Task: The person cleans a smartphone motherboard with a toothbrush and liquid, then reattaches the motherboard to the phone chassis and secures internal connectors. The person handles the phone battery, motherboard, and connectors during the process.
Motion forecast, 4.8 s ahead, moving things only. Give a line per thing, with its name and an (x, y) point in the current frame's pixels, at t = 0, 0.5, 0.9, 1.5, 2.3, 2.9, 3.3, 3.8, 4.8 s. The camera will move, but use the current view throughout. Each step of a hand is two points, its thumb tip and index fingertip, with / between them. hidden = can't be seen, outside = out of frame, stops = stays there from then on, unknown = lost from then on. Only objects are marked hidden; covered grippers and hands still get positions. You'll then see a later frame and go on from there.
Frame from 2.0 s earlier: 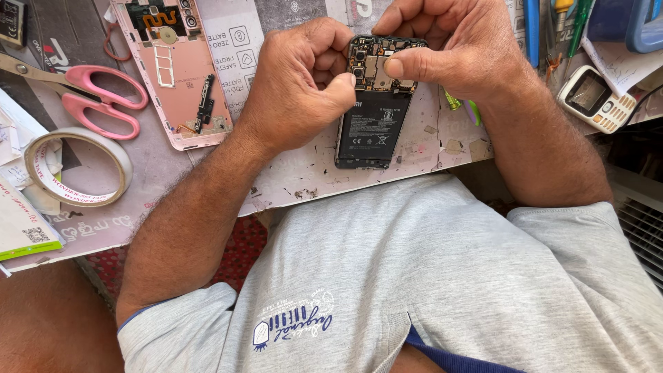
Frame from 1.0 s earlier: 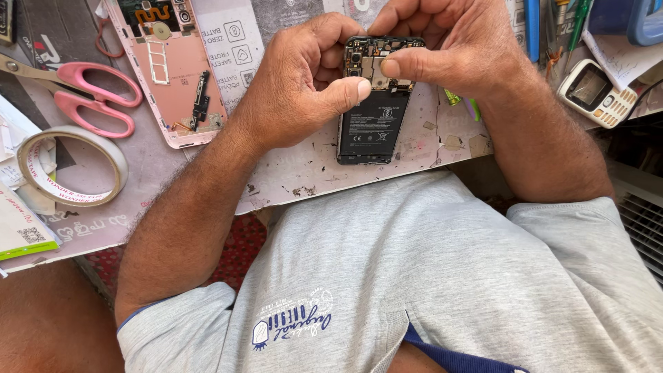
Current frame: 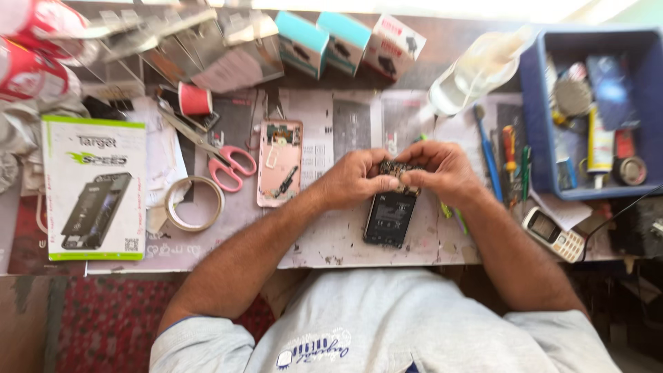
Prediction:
opened black smartphone with exposed battery and motherboard: (393, 205) (394, 210) (395, 211) (388, 210) (392, 201) (399, 191) (399, 193) (400, 193) (396, 197)
left hand: (395, 184)/(398, 174) (401, 182)/(401, 176) (399, 189)/(403, 172) (391, 191)/(393, 179) (394, 183)/(397, 171) (385, 179)/(396, 163) (378, 187)/(394, 162) (382, 187)/(395, 162) (380, 186)/(390, 167)
right hand: (401, 177)/(394, 155) (399, 180)/(394, 159) (395, 183)/(394, 165) (415, 182)/(398, 175) (415, 196)/(406, 179) (420, 182)/(412, 166) (419, 180)/(411, 165) (416, 181)/(410, 161) (395, 186)/(397, 166)

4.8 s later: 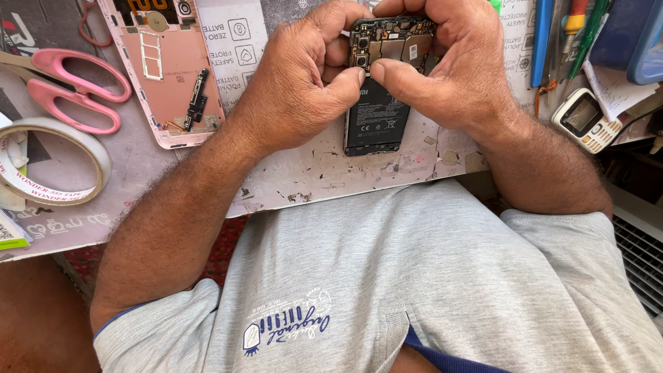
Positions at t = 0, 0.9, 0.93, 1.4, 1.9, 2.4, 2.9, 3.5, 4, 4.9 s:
opened black smartphone with exposed battery and motherboard: (383, 90) (382, 90) (382, 90) (381, 92) (381, 92) (379, 99) (377, 89) (367, 99) (366, 84) (370, 87)
left hand: (354, 69)/(373, 26) (352, 70)/(370, 25) (353, 70)/(370, 24) (355, 70)/(369, 38) (357, 70)/(369, 40) (357, 78)/(363, 45) (356, 67)/(365, 29) (373, 78)/(369, 40) (372, 66)/(363, 13) (364, 57)/(367, 22)
right hand: (382, 66)/(387, 23) (384, 67)/(386, 26) (383, 67)/(386, 26) (379, 69)/(382, 25) (378, 69)/(383, 28) (396, 75)/(384, 27) (403, 90)/(379, 17) (394, 92)/(379, 21) (392, 84)/(390, 14) (386, 75)/(385, 12)

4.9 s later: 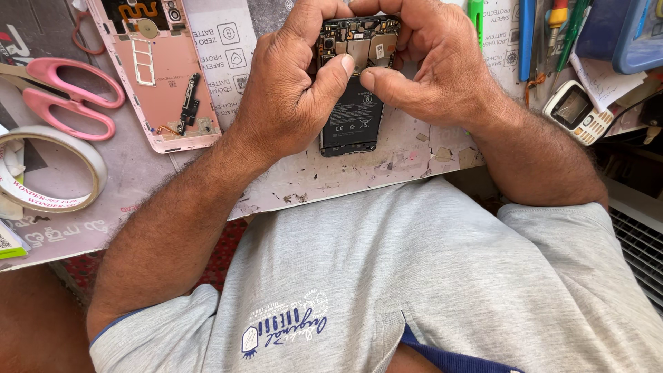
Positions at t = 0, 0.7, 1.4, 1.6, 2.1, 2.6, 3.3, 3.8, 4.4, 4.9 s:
left hand: (346, 59)/(347, 25) (346, 67)/(349, 24) stops

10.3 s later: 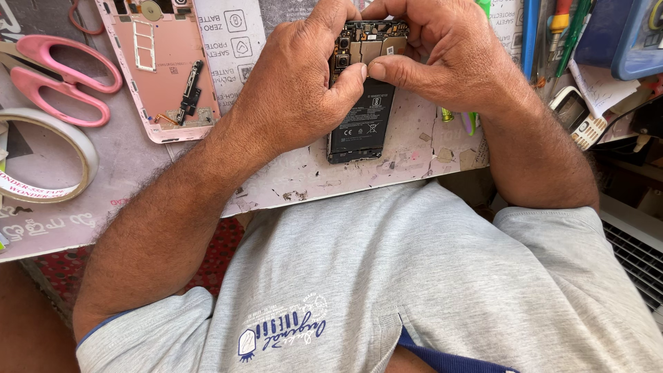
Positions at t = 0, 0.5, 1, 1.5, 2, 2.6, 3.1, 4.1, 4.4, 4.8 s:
opened black smartphone with exposed battery and motherboard: (365, 92) (365, 93) (364, 94) (364, 94) (364, 95) (364, 95) (362, 97) (363, 95) (361, 110) (378, 113)
left hand: (355, 67)/(355, 22) (355, 68)/(356, 22) (356, 68)/(359, 21) (356, 70)/(357, 21) (356, 69)/(357, 20) (352, 72)/(356, 24) (353, 72)/(354, 24) (356, 75)/(344, 55) (354, 75)/(346, 45) (375, 76)/(377, 34)
right hand: (374, 72)/(370, 22) (373, 74)/(368, 24) (372, 74)/(368, 27) (372, 75)/(368, 29) (372, 76)/(367, 29) (376, 76)/(367, 28) (373, 77)/(368, 29) (387, 76)/(405, 61) (369, 85)/(358, 35) (383, 74)/(374, 7)

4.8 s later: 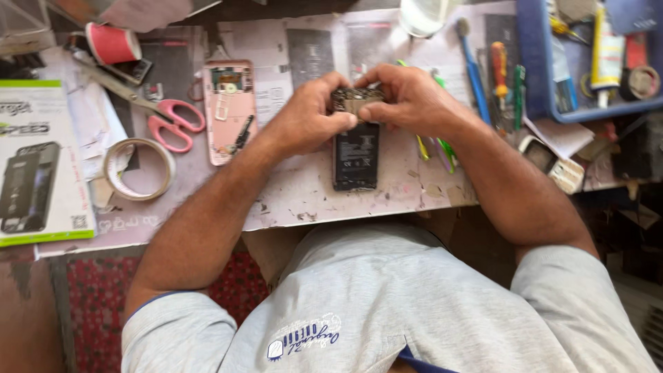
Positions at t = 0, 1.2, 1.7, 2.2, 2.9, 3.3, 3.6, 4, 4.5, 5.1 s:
left hand: (352, 118)/(353, 97) (346, 136)/(357, 111) (348, 127)/(359, 90) (351, 129)/(355, 95) (350, 137)/(354, 102) (349, 135)/(351, 103) (354, 139)/(351, 104) (346, 140)/(349, 108) (339, 132)/(346, 114) (341, 133)/(346, 128)
right hand: (353, 111)/(347, 82) (378, 128)/(377, 119) (380, 131)/(373, 112) (381, 130)/(370, 107) (367, 136)/(360, 106) (371, 136)/(358, 107) (370, 139)/(359, 109) (368, 133)/(360, 113) (365, 138)/(359, 114) (373, 143)/(358, 115)

